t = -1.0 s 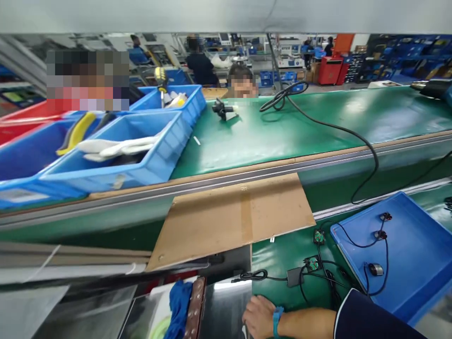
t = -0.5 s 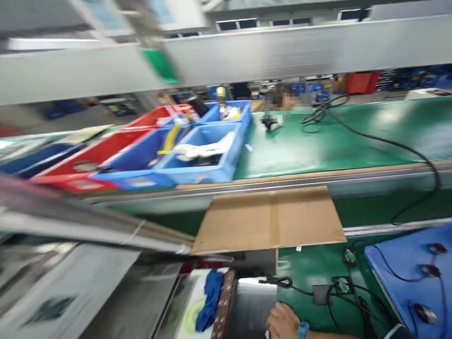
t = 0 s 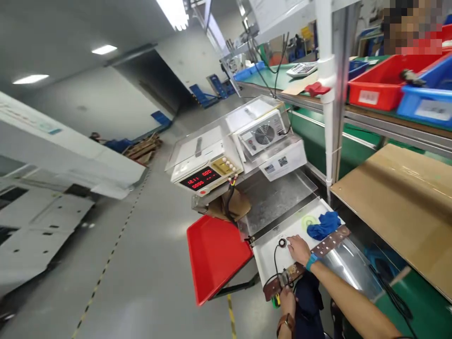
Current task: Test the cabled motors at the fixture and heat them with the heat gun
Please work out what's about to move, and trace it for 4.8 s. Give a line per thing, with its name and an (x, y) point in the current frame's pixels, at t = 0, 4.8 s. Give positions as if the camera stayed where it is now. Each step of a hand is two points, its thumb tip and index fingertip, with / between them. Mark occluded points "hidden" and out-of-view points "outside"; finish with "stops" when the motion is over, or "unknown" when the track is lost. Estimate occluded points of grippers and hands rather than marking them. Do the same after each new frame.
small motor with black cable and control box: (282, 244) (423, 178)

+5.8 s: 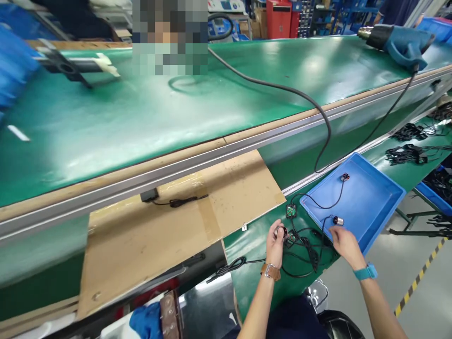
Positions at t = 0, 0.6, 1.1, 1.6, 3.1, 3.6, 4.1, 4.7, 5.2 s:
small motor with black cable and control box: (281, 232) (286, 212) (288, 240) (260, 282) outside outside outside outside outside
left hand: (283, 227)/(282, 221) (264, 274)/(266, 275) (297, 269)/(295, 248) (265, 281)/(257, 269) unknown
right hand: (324, 234)/(321, 230) (292, 220)/(280, 200) (295, 256)/(298, 254) (276, 248)/(274, 239) outside outside outside outside outside

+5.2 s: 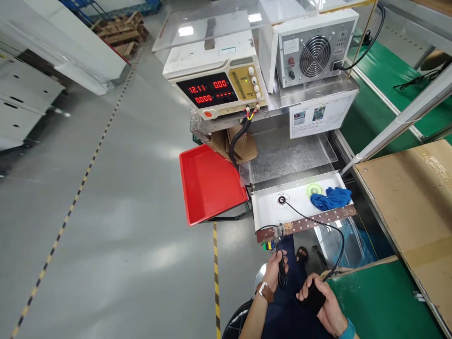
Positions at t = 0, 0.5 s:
right hand: (316, 277)/(310, 288) (319, 271)/(311, 278)

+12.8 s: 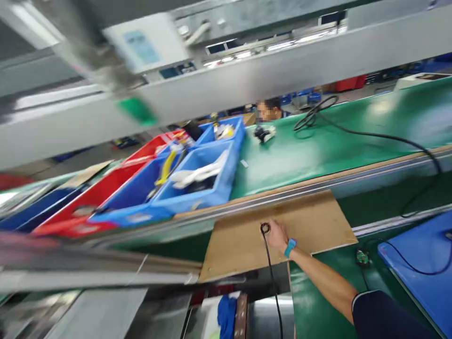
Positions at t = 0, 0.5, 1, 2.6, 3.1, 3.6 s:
small motor with black cable and control box: (266, 228) (291, 208) (313, 190) (313, 190) hidden hidden
small motor with black cable and control box: (448, 235) (448, 235) (444, 231) outside outside outside

